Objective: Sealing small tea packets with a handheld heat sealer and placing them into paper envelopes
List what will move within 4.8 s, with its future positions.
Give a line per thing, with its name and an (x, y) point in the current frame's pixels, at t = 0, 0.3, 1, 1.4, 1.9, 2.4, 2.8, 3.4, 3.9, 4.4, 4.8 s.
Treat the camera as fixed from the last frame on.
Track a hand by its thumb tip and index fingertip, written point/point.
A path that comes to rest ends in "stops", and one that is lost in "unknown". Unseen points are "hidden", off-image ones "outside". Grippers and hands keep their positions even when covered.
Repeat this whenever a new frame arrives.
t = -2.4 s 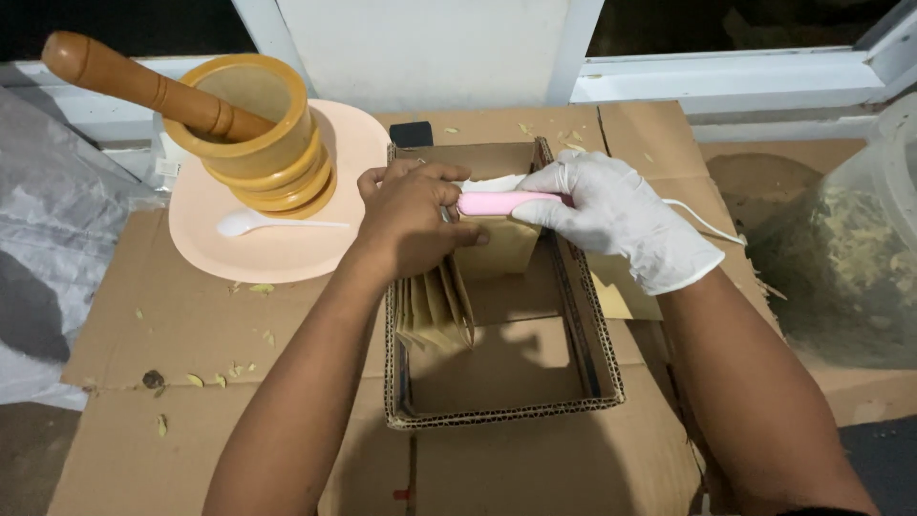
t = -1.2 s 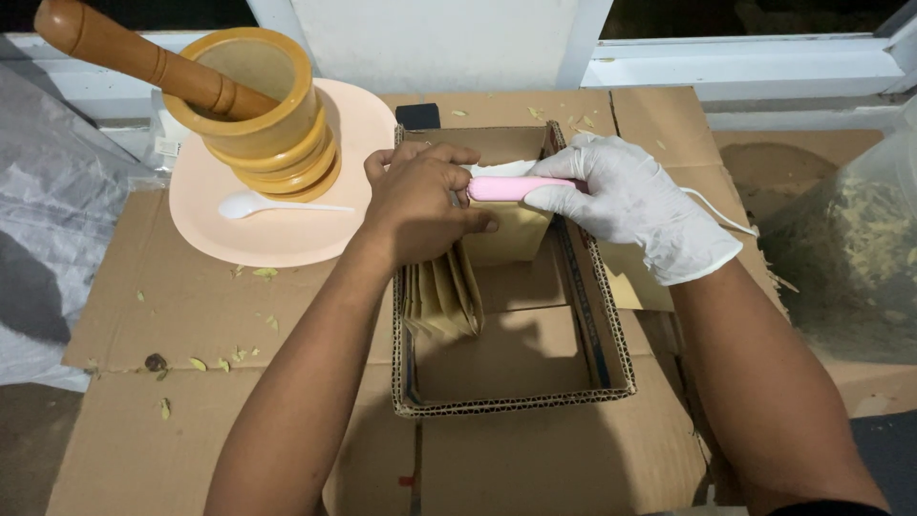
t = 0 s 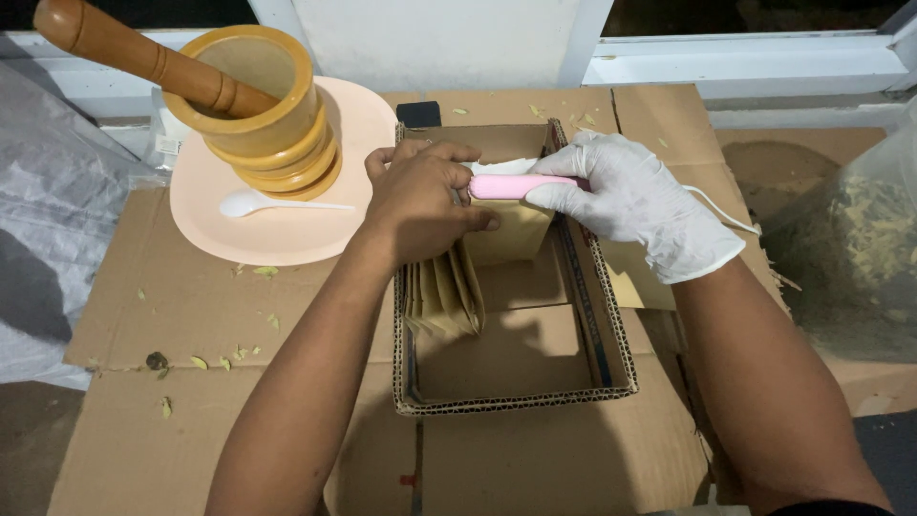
pink handheld heat sealer: (553, 185) (554, 186) (553, 184) (553, 185) (555, 180) (556, 154) (590, 120) (671, 173) (787, 206) (773, 213) (777, 193)
brown paper envelope: (507, 228) (508, 229) (507, 228) (507, 228) (508, 226) (504, 206) (501, 194) (522, 188) stops
left hand: (494, 225)/(470, 217) (494, 223)/(468, 216) (494, 224)/(470, 217) (494, 223)/(470, 216) (495, 221)/(469, 215) (492, 205)/(467, 202) (488, 191)/(471, 140) (562, 204)/(575, 118) (689, 209)/(693, 171) (717, 226)/(708, 197) (688, 205)/(713, 208)
right hand: (522, 195)/(514, 184) (522, 194)/(513, 181) (520, 195)/(512, 182) (520, 195)/(512, 182) (520, 193)/(512, 182) (530, 176)/(520, 151) (563, 153)/(571, 124) (637, 216)/(633, 152) (695, 248)/(749, 247) (695, 237)/(756, 251) (697, 211)/(736, 220)

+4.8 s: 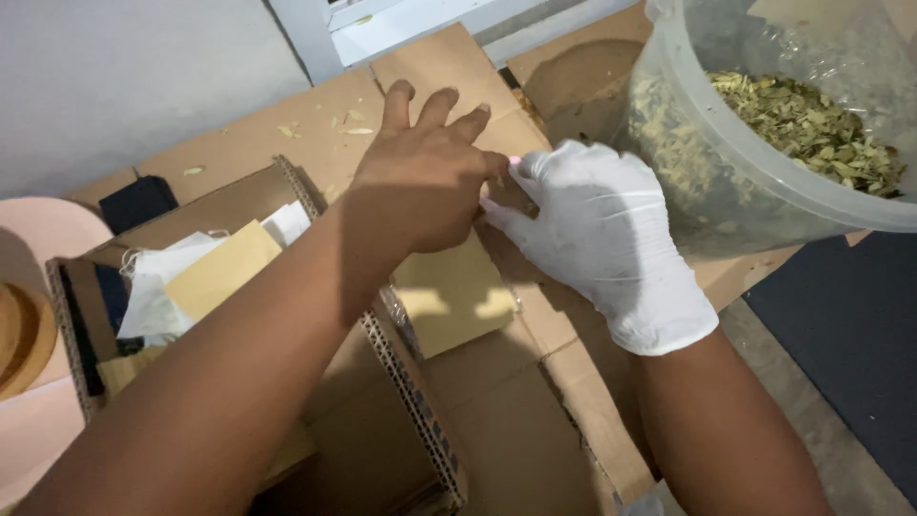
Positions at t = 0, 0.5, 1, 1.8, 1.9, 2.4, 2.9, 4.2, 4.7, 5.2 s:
pink handheld heat sealer: (519, 186) (466, 312) stops
brown paper envelope: (226, 274) (226, 274) (229, 337) (162, 412) (160, 421) (164, 435) (222, 435) (163, 466) (104, 502) (119, 506)
left hand: (471, 198)/(506, 182) (314, 248)/(314, 146) (210, 319)/(188, 260) (126, 361)/(121, 279) (138, 351)/(109, 289) (93, 349)/(88, 289) (138, 336)/(116, 311) (125, 435)/(135, 390) (104, 442)/(131, 387) (164, 405)/(169, 389)
right hand: (484, 200)/(532, 189) (394, 253)/(393, 218) (225, 301)/(215, 279) (192, 314)/(117, 267) (197, 351)/(116, 323) (173, 433)/(225, 365) (205, 387)/(277, 385) (307, 408)/(323, 419) (275, 416)/(282, 396) (270, 405)/(252, 362)

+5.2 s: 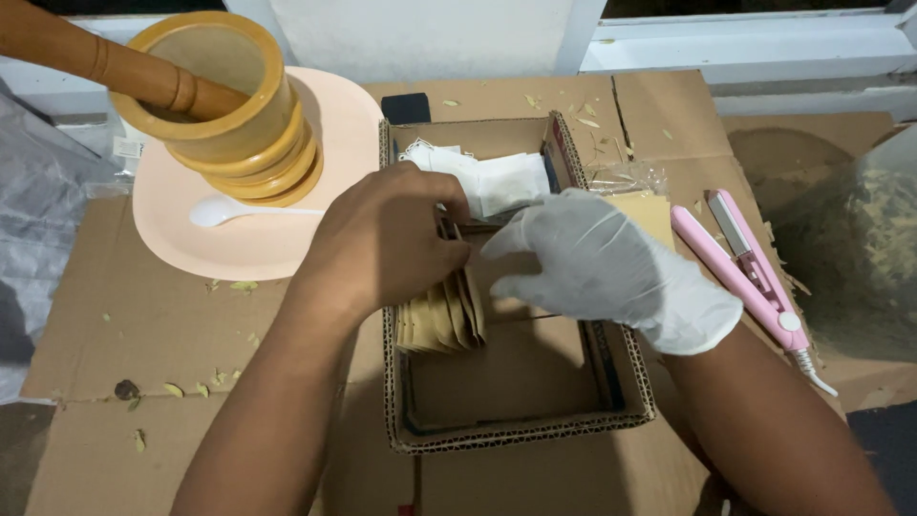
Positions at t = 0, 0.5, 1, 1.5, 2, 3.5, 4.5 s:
white tea packet: (510, 182) (510, 182) (503, 183) (499, 187) (499, 188) (518, 168) (525, 208)
left hand: (459, 247)/(459, 240) (492, 216)/(498, 211) (508, 222)/(513, 211) (519, 233)/(515, 209) (516, 220)/(511, 221) (479, 196)/(475, 195) (494, 210)/(492, 193)
right hand: (492, 291)/(480, 257) (533, 211)/(506, 204) (536, 219)/(501, 191) (531, 232)/(503, 224) (526, 210)/(503, 194) (537, 174)/(526, 155) (531, 206)/(507, 143)

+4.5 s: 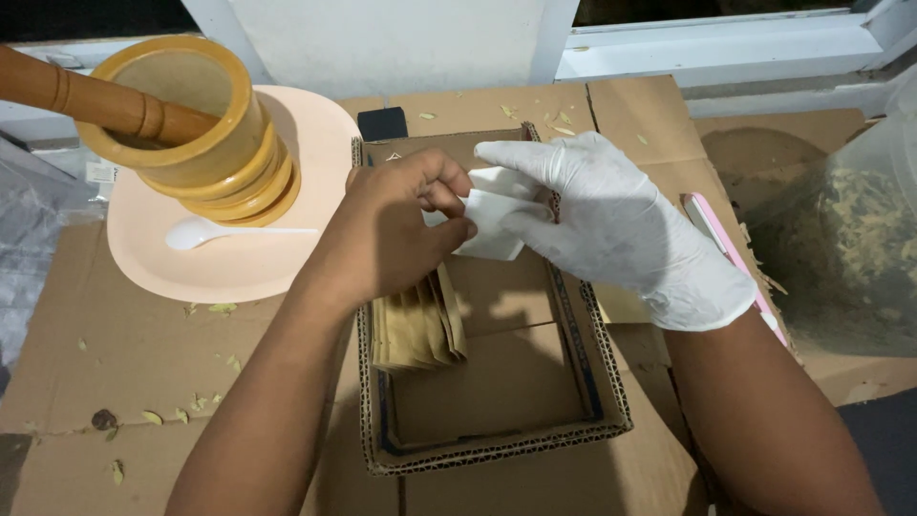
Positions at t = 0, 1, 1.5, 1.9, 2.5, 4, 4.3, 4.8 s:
white tea packet: (494, 222) (483, 226) (485, 225) (483, 225) (481, 223) (488, 201) (490, 205) (493, 211)
left hand: (467, 224)/(465, 207) (460, 221)/(453, 205) (457, 216)/(453, 197) (462, 218)/(458, 201) (463, 216)/(459, 185) (525, 231)/(523, 147) (669, 262)/(642, 192) (728, 288)/(702, 242)
right hand: (504, 219)/(476, 158) (494, 215)/(479, 160) (499, 206)/(480, 160) (494, 216)/(480, 159) (476, 212)/(473, 178) (513, 211)/(502, 181) (663, 218)/(658, 188) (706, 268)/(729, 234)

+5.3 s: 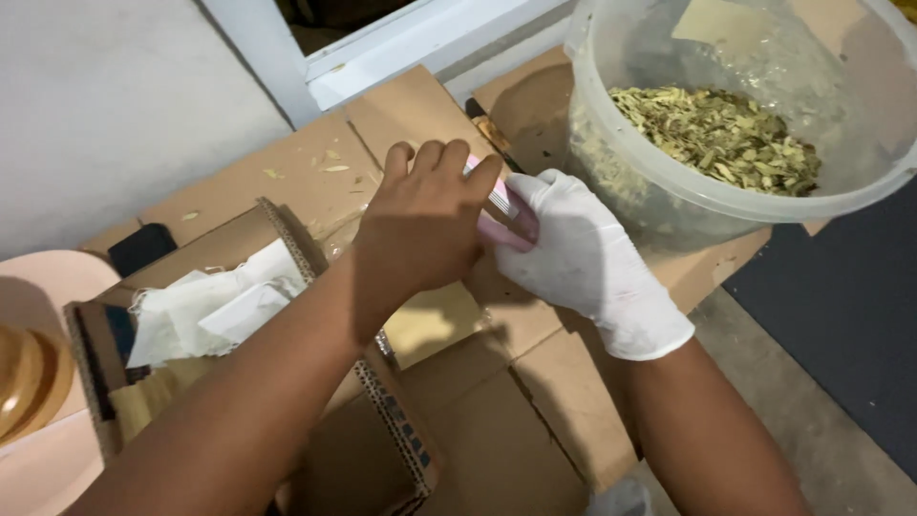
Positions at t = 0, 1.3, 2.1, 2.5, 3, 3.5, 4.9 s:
pink handheld heat sealer: (512, 219) (261, 275) (257, 284) (271, 270) (251, 301) stops
white tea packet: (246, 311) (242, 330) (269, 323) (252, 323) (243, 325) (254, 328) (263, 323)
left hand: (470, 243)/(489, 172) (183, 340)/(199, 347) (225, 330)/(201, 325) (191, 329)/(204, 333) (205, 348)/(199, 349) (216, 351)/(214, 355) (229, 347)/(219, 336)
right hand: (494, 248)/(506, 214) (258, 306)/(217, 275) (257, 305)/(253, 311) (270, 299)/(257, 297) (254, 323)/(196, 323) (247, 336)/(188, 328) (266, 328)/(180, 320)

